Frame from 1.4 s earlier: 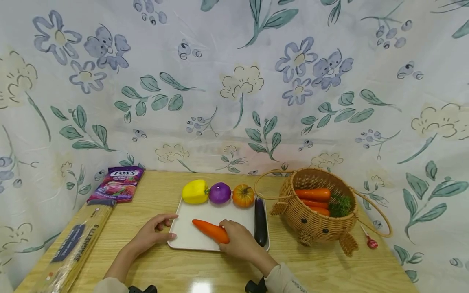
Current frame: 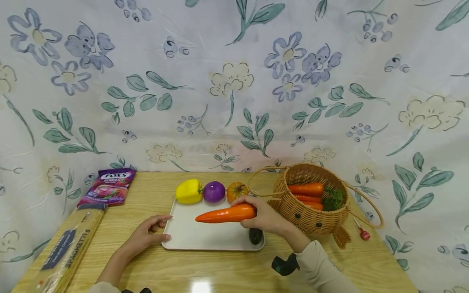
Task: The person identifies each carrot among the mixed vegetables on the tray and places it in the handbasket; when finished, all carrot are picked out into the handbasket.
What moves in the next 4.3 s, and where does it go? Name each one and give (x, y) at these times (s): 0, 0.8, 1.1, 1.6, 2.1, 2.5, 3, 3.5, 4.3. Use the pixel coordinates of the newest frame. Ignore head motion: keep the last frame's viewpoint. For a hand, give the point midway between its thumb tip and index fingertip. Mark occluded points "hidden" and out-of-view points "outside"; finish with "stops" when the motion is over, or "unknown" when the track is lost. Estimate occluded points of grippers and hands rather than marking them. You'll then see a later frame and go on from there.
orange carrot: (228, 215) (249, 198) (255, 195) (279, 191) (301, 185) (313, 179) (315, 179) (309, 187) (301, 188)
right hand: (231, 216) (251, 199) (257, 196) (281, 192) (302, 186) (315, 181) (318, 179) (309, 184) (299, 187)

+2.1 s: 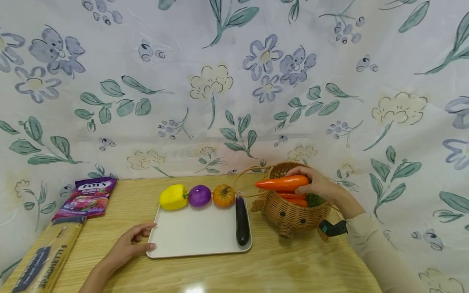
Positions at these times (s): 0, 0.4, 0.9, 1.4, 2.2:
orange carrot: (284, 184) (296, 177) (298, 176) (293, 185) (285, 186)
right hand: (285, 185) (298, 179) (300, 177) (293, 182) (284, 185)

